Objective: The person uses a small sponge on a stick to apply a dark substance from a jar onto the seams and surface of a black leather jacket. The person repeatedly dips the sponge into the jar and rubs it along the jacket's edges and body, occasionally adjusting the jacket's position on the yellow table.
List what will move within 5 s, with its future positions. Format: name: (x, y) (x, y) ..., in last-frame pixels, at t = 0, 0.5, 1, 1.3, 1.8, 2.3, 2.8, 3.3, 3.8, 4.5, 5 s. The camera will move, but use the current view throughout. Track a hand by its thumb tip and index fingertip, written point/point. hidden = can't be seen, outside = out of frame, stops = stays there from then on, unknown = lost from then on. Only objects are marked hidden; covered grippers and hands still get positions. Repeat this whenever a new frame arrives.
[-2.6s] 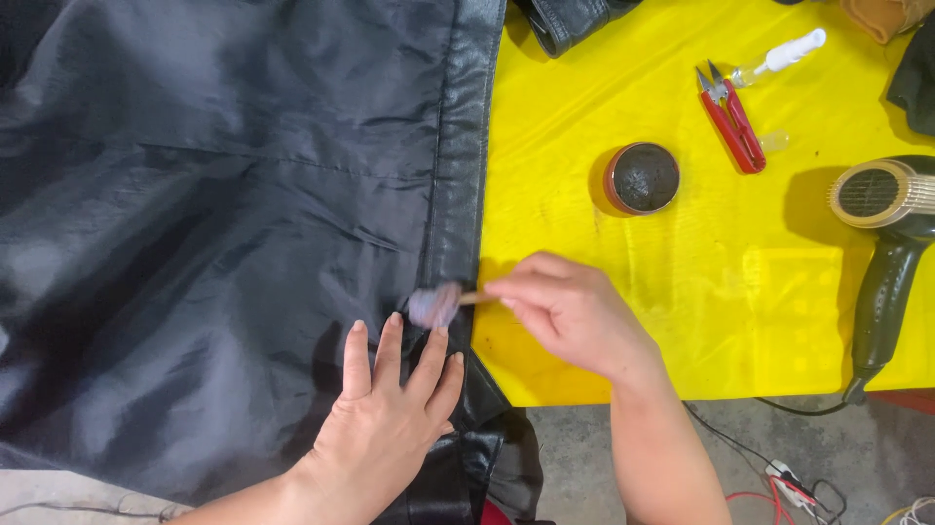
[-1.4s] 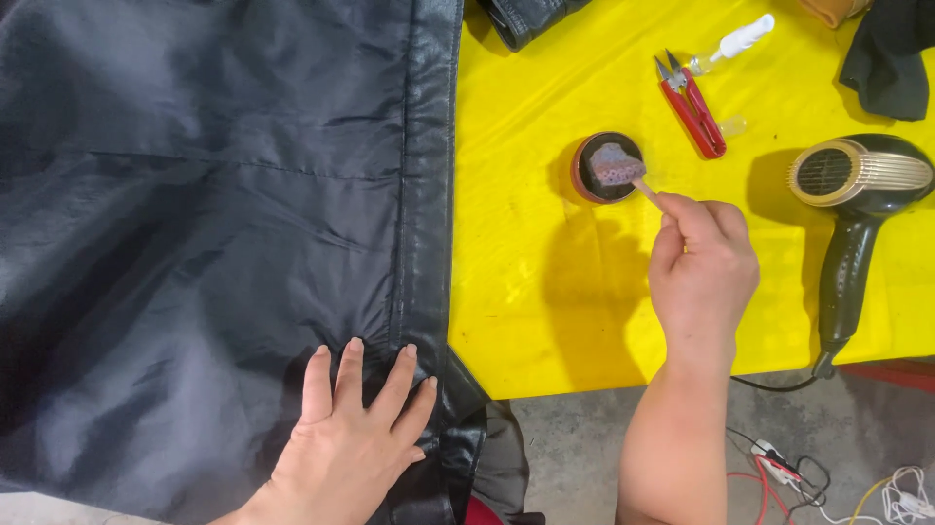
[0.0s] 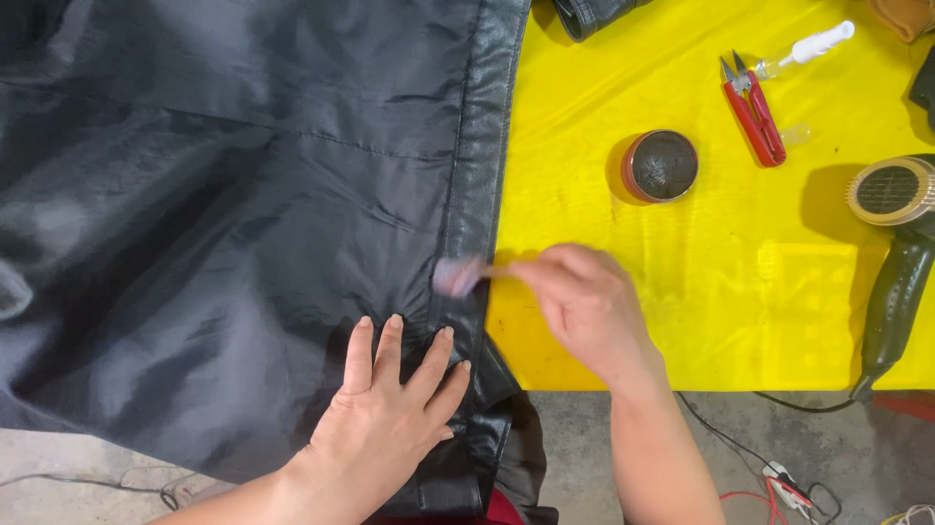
purple-grey sponge on a wooden stick: (473, 273) (508, 146) (493, 153) (484, 144) (507, 121) (502, 117) (509, 121) (539, 216) (542, 219) (597, 271) (604, 264)
left hand: (449, 434)/(465, 359) (449, 225)/(445, 172) (432, 183)/(436, 116) (433, 180)/(438, 116) (434, 184)/(447, 123) (434, 178)/(443, 118) (427, 178)/(444, 123) (547, 230)/(571, 178) (525, 192)/(575, 193) (622, 283)/(627, 267) (612, 271)/(627, 232)
right hand: (538, 275)/(514, 270) (575, 183)/(563, 161) (559, 164)/(544, 153) (546, 179)/(533, 164) (552, 159)/(541, 140) (553, 153)/(547, 128) (561, 164)/(546, 141) (565, 271)/(557, 248) (545, 295)/(525, 289) (577, 326)/(541, 329) (583, 303)/(620, 256)

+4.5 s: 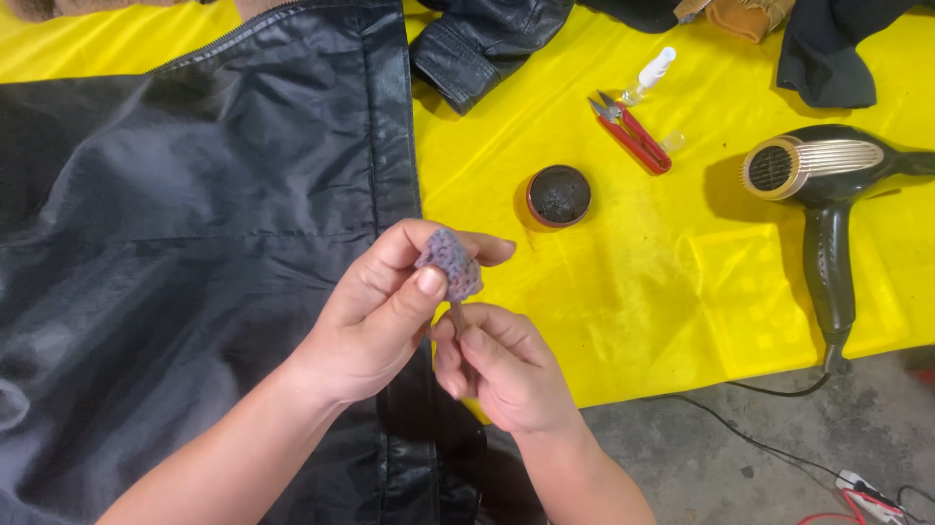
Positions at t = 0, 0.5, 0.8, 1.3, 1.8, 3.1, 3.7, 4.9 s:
purple-grey sponge on a wooden stick: (451, 277) (479, 273) (483, 275) (458, 274) (437, 269) (443, 265) (436, 282) (584, 198)
left hand: (435, 276)/(455, 266) (470, 275)/(490, 243) (467, 279)/(491, 256) (452, 281)/(465, 251) (435, 269)/(439, 249) (440, 273)/(425, 258) (418, 292)/(438, 249) (491, 249)/(497, 224)
right hand: (466, 330)/(438, 340) (482, 313)/(495, 265) (489, 314)/(499, 263) (486, 303)/(476, 270) (470, 300)/(450, 269) (462, 318)/(452, 305) (460, 332)/(438, 333) (624, 217)/(596, 191)

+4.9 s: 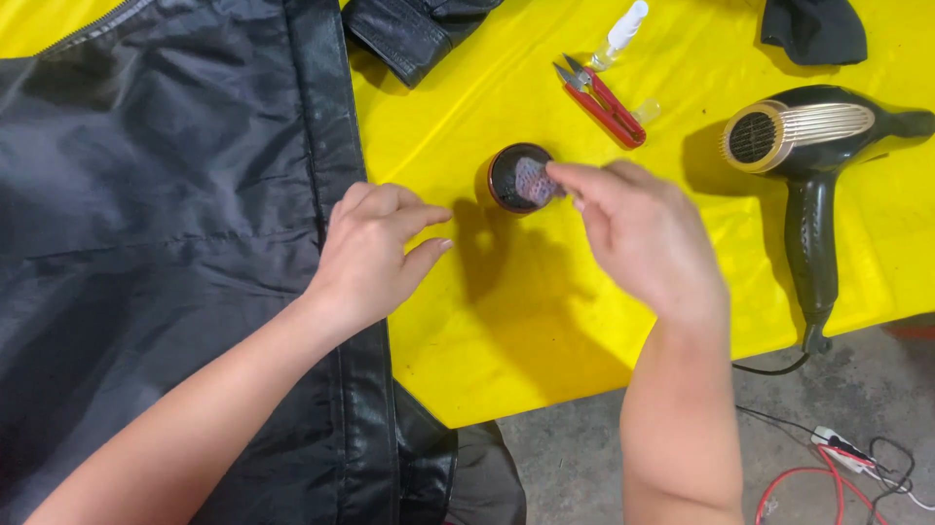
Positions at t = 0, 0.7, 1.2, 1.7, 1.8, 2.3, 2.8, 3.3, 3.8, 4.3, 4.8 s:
purple-grey sponge on a wooden stick: (541, 181) (529, 181) (536, 175) (496, 161) (487, 162) (510, 174) (516, 156) (340, 167) (331, 184) (325, 199) (316, 278)
small red jar of dark polish: (522, 178) (517, 177) (525, 181) (484, 159) (482, 155) (511, 167) (503, 174) stops
left hand: (442, 241)/(447, 213) (520, 229)/(498, 141) (534, 232)/(509, 149) (494, 201)/(463, 126) (489, 200)/(459, 123) (520, 215)/(492, 138) (355, 229)/(331, 148) (305, 202)/(305, 179) (283, 205)/(288, 176) (278, 210)/(295, 178) (281, 211)/(298, 178)
right hand: (584, 201)/(553, 173) (563, 187)/(532, 170) (573, 186)/(548, 164) (535, 174)/(504, 156) (522, 177)/(492, 162) (553, 188)/(518, 176) (556, 166)/(529, 149) (382, 188)/(352, 149) (367, 194)/(337, 173) (366, 204)/(326, 186) (349, 264)/(314, 262)

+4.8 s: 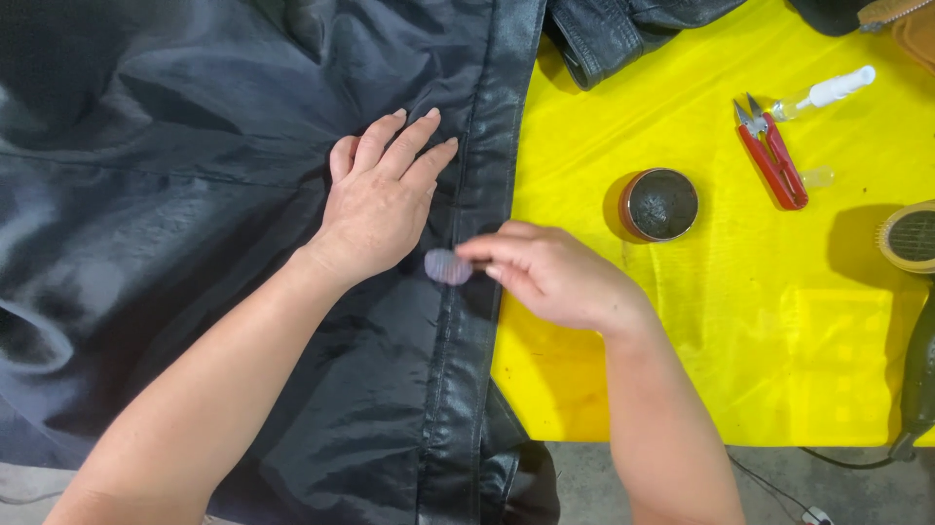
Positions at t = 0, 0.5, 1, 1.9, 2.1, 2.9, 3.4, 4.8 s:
purple-grey sponge on a wooden stick: (457, 265) (464, 234) (479, 201) (479, 240) (483, 225) (500, 229) (501, 233) (485, 222)
left hand: (423, 183)/(449, 153) (420, 178)/(441, 160) (425, 170)/(445, 163) (464, 393)/(475, 312) (464, 393)/(474, 311) (464, 371)/(465, 290) (470, 369)/(448, 236) (461, 287)/(453, 199)
right hand: (495, 261)/(457, 249) (501, 248)/(469, 229) (514, 217)/(483, 188) (499, 265)/(476, 244) (500, 251)/(478, 231) (521, 253)/(498, 233) (519, 257)/(498, 238) (516, 246)/(501, 213)

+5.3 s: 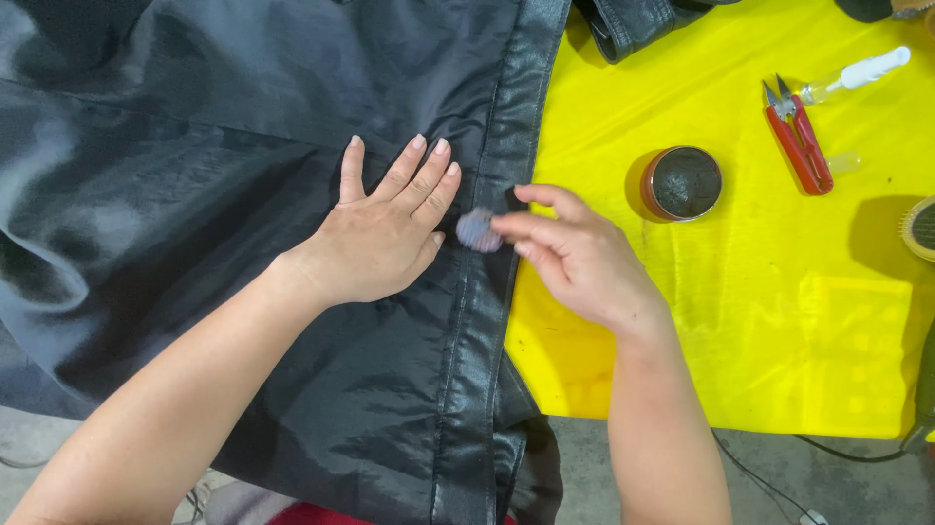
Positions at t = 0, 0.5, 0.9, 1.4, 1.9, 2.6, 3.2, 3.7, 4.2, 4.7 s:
purple-grey sponge on a wooden stick: (485, 230) (477, 295) (525, 253) (495, 265) (472, 323) (478, 310) (469, 343) (482, 301) (495, 292) (711, 196)
left hand: (442, 232)/(458, 170) (444, 230)/(456, 167) (475, 341)/(498, 269) (445, 361)/(434, 244) (443, 364)/(434, 242) (427, 286)/(437, 225) (455, 464)/(465, 374) (454, 463)/(462, 377) (452, 461)/(464, 376) (447, 463)/(459, 381)
right hand: (525, 242)/(497, 225) (513, 309)/(487, 292) (537, 282)/(517, 258) (516, 296)/(505, 264) (506, 345)/(485, 312) (512, 324)/(492, 300) (508, 354)/(490, 347) (528, 319)/(506, 302) (545, 314)/(518, 298) (754, 253)/(747, 237)

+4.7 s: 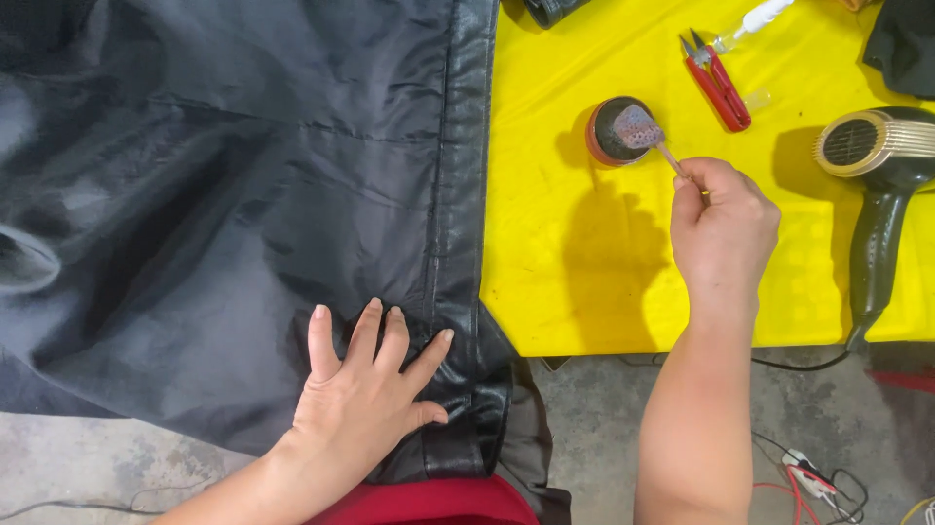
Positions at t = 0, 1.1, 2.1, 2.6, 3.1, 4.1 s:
purple-grey sponge on a wooden stick: (649, 137) (554, 215) (501, 175) (524, 133) (503, 92) (466, 155)
left hand: (440, 415)/(443, 332) (441, 417)/(444, 334) (414, 287)/(403, 208) (429, 246)/(410, 183) (410, 163)/(408, 106) (411, 164)/(411, 105)
right hand: (692, 182)/(683, 169) (603, 235)/(591, 226) (496, 208)/(479, 217) (517, 172)/(504, 191) (498, 128)/(487, 138) (511, 162)/(492, 147)

